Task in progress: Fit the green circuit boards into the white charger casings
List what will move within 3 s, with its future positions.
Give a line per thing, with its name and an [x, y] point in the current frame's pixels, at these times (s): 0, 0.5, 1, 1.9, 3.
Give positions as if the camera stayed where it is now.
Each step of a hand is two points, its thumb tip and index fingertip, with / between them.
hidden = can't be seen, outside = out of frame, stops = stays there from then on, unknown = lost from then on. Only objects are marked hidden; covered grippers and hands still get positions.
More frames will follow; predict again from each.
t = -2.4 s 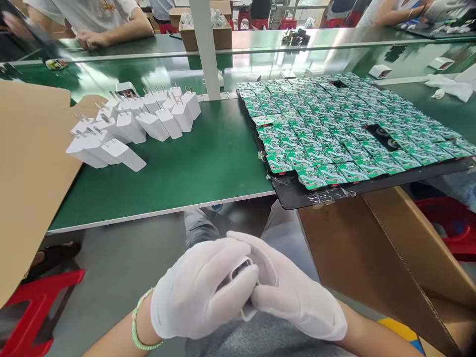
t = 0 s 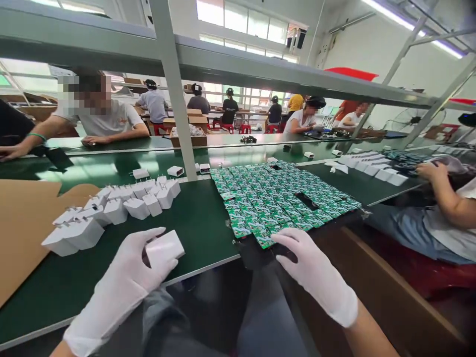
white charger casing: [165, 249] [199, 289] [211, 288] [220, 296] [212, 330]
green circuit board: [265, 239] [265, 239] [263, 229] [264, 261] [227, 329]
left hand: [171, 254]/[161, 233] [201, 301]/[201, 272] [217, 298]/[214, 271] [221, 322]/[224, 275] outside/[221, 298]
right hand: [282, 254]/[270, 239] [269, 240]/[258, 233] [269, 226]/[262, 210] [266, 279]/[267, 245] outside/[228, 279]

